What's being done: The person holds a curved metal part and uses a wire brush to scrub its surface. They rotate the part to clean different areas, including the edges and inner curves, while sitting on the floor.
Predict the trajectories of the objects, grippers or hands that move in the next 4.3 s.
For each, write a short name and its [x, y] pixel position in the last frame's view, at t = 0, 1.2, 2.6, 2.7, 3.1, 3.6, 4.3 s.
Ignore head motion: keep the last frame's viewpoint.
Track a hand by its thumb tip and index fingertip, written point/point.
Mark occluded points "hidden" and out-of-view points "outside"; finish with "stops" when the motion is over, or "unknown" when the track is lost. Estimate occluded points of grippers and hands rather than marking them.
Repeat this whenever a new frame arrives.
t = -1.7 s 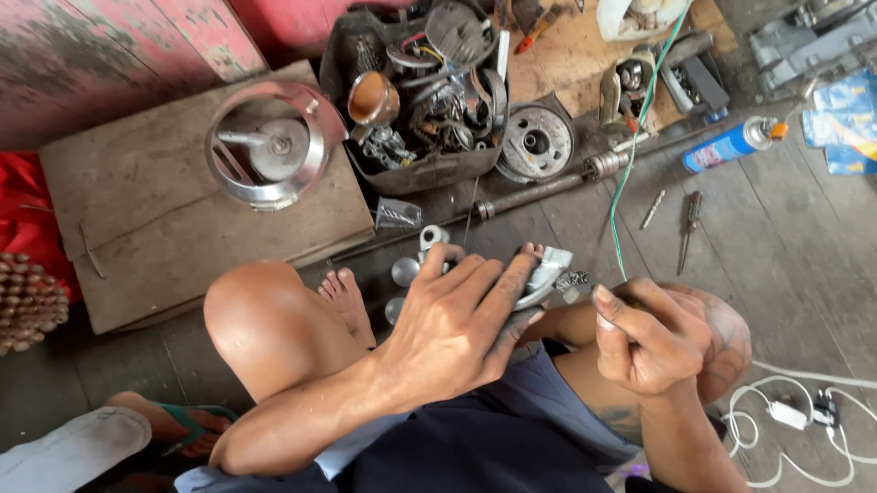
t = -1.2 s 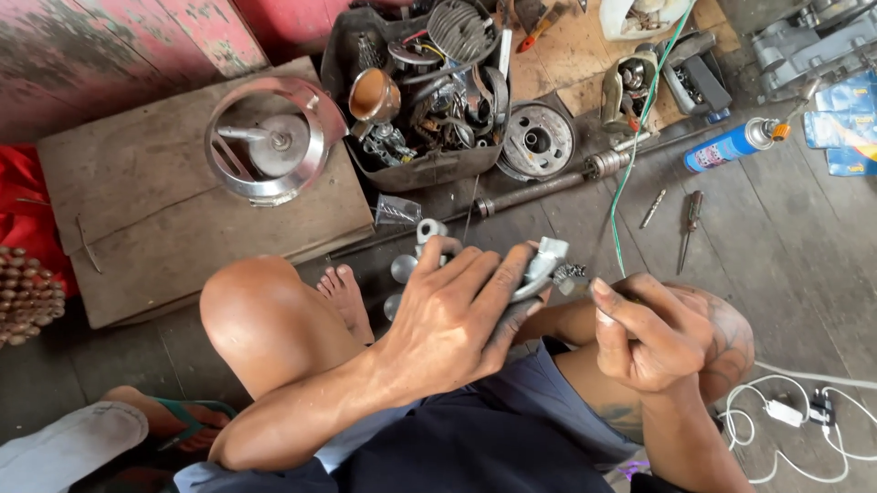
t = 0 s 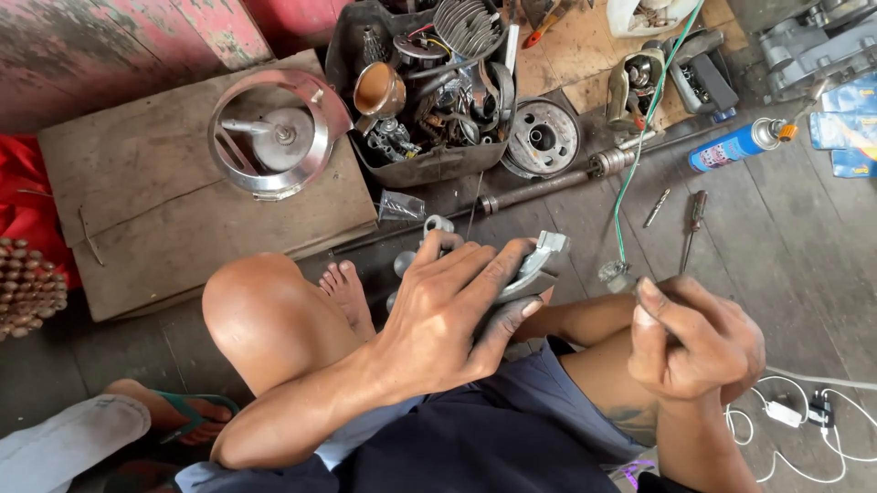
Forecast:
curved gray metal brake shoe: [502, 282] [514, 283] [496, 254] [500, 263] [488, 232] [505, 265] [501, 263]
yellow-handled wire brush: [652, 299] [714, 276] [662, 312] [653, 328] [711, 315] [678, 298] [666, 255]
left hand: [535, 296]/[528, 243] [541, 318]/[548, 258] [535, 287]/[544, 284] [537, 283]/[549, 287] [517, 257]/[546, 248] [514, 287]/[548, 244] [541, 283]/[545, 228]
right hand: [652, 298]/[644, 289] [707, 285]/[722, 244] [614, 303]/[671, 325] [598, 326]/[660, 342] [682, 320]/[684, 319] [642, 294]/[659, 297] [627, 243]/[669, 283]

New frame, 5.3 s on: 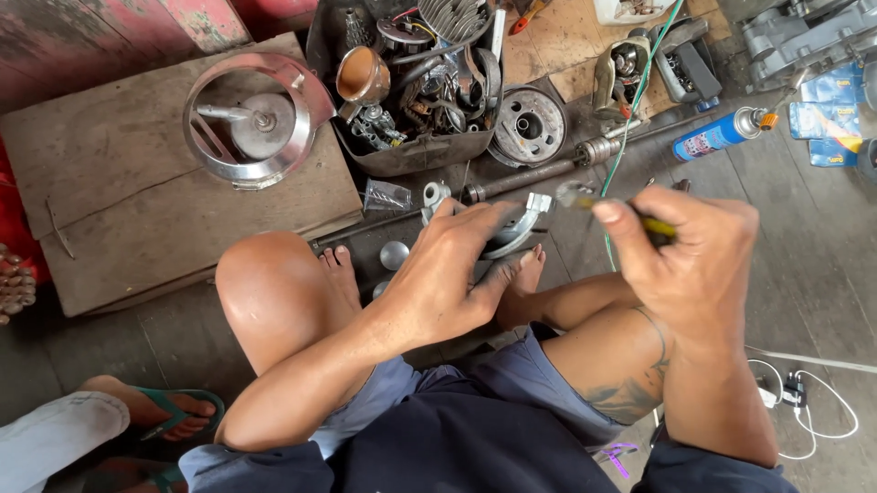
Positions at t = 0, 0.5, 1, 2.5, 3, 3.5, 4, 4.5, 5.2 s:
curved gray metal brake shoe: [486, 246] [495, 248] [506, 251] [513, 230] [521, 236] [514, 227] [521, 237] [492, 219] [498, 176]
yellow-handled wire brush: [644, 222] [622, 237] [638, 238] [649, 227] [644, 230] [643, 229] [644, 230] [653, 213] [728, 428]
left hand: [511, 267]/[528, 205] [535, 263]/[537, 212] [545, 266]/[550, 217] [549, 243]/[554, 185] [557, 252]/[554, 200] [542, 244]/[545, 186] [556, 256]/[559, 207] [532, 235]/[527, 178] [529, 194]/[526, 187]
right hand: [600, 200]/[644, 250] [579, 226]/[623, 262] [595, 221]/[650, 263] [605, 206]/[658, 256] [600, 213]/[653, 259] [599, 210]/[658, 258] [600, 212]/[665, 259] [616, 184]/[665, 247] [489, 364]/[604, 381]

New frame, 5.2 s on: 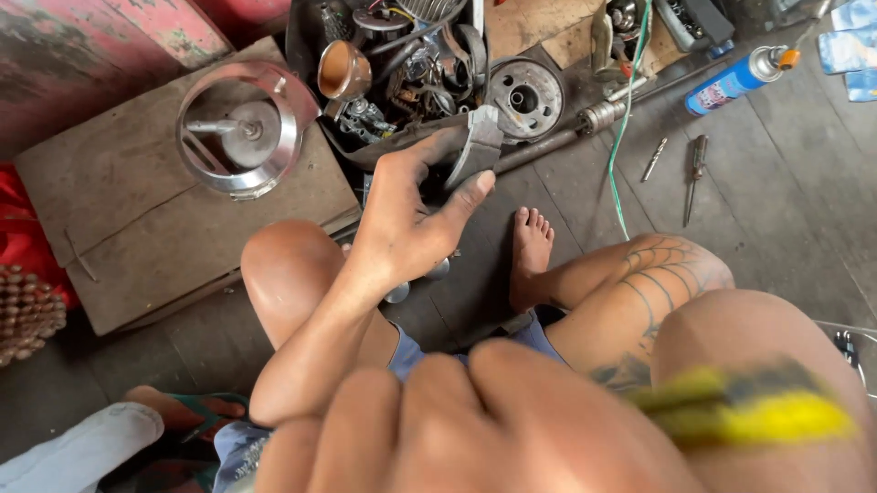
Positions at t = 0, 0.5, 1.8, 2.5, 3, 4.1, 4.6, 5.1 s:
curved gray metal brake shoe: [455, 157] [420, 139] [492, 239] [426, 163] [436, 168] [433, 147] [431, 147] [425, 145]
yellow-handled wire brush: [685, 411] [551, 154] [567, 172] [566, 186] [529, 166] [511, 143] [503, 152] [498, 166]
left hand: [487, 173]/[488, 166] [457, 158]/[457, 129] [534, 244]/[529, 138] [442, 154]/[434, 103] [456, 160]/[442, 119] [449, 142]/[439, 106] [445, 141]/[431, 104] [439, 134]/[439, 107]
right hand: [434, 358]/[556, 367] [466, 147]/[546, 181] [528, 234]/[511, 175] [577, 197]/[557, 147] [555, 177]/[523, 128] [532, 176]/[503, 111] [521, 186]/[497, 119] [514, 191]/[491, 131]

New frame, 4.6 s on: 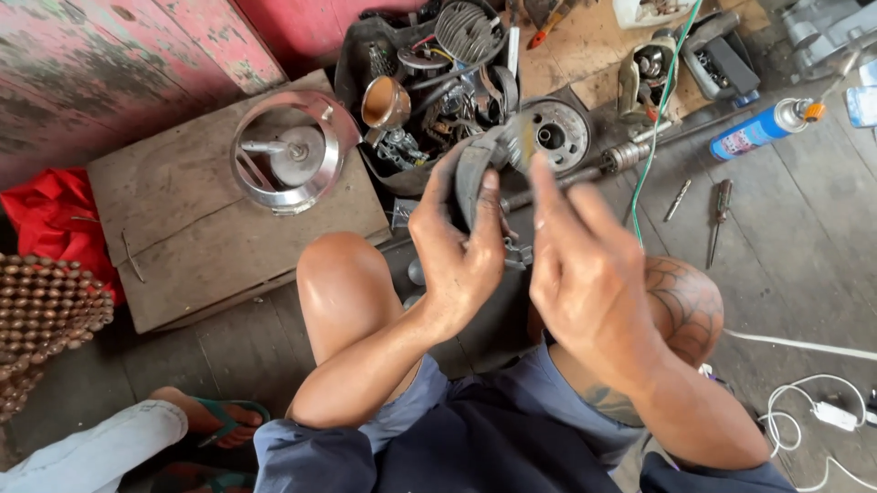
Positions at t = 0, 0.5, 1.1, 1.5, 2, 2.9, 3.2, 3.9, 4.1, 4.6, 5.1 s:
curved gray metal brake shoe: [474, 181] [469, 179] [468, 176] [470, 175] [481, 178] [472, 182] [476, 181] [484, 188] [484, 186] [489, 219] [523, 284]
yellow-handled wire brush: [541, 189] [534, 201] [541, 202] [565, 201] [552, 198] [595, 192] [545, 209] [560, 209] [613, 170] [668, 170] [682, 213]
left hand: [488, 177]/[476, 144] [483, 170]/[484, 146] [481, 168]/[481, 144] [488, 168]/[487, 143] [495, 168]/[491, 142] [489, 168]/[490, 145] [494, 173]/[488, 145] [500, 176]/[498, 145] [501, 174]/[504, 148] [537, 194]/[528, 181] [551, 253]/[575, 282]
right hand: [556, 221]/[538, 160] [548, 224]/[531, 170] [554, 219]/[534, 166] [577, 216]/[560, 160] [568, 218]/[547, 160] [593, 212]/[592, 154] [563, 234]/[537, 179] [584, 236]/[557, 172] [620, 191]/[613, 138] [667, 179]/[660, 156] [643, 223]/[651, 203]

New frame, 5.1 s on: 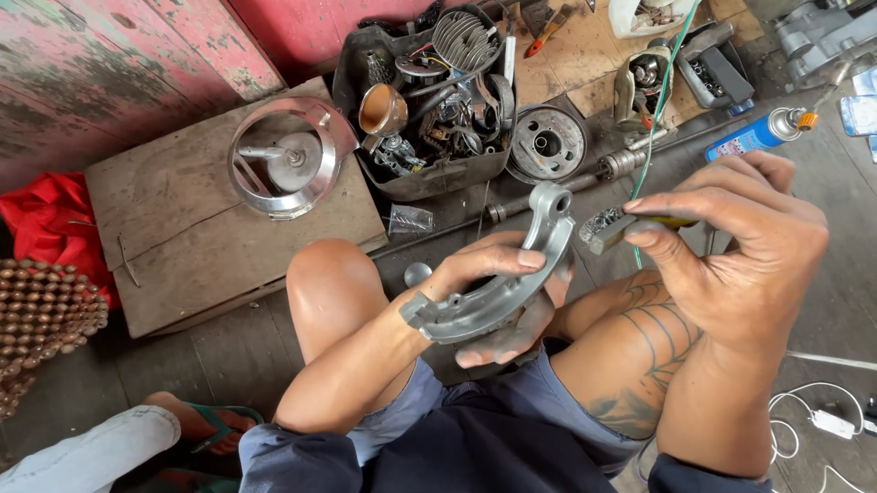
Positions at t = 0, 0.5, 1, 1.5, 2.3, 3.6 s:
curved gray metal brake shoe: [510, 290] [521, 313] [523, 318] [514, 317] [522, 318] [522, 327]
yellow-handled wire brush: [666, 220] [670, 227] [665, 240] [660, 240] [671, 243] [680, 243]
left hand: [537, 260]/[562, 288] [562, 301]/[560, 313] [564, 304]/[560, 308] [554, 304]/[543, 310] [560, 308]/[547, 313] [560, 311]/[537, 310]
right hand: [627, 230]/[637, 210] [628, 245]/[644, 213] [618, 264]/[629, 227] [614, 256]/[632, 228] [624, 254]/[643, 232] [640, 260]/[656, 232]

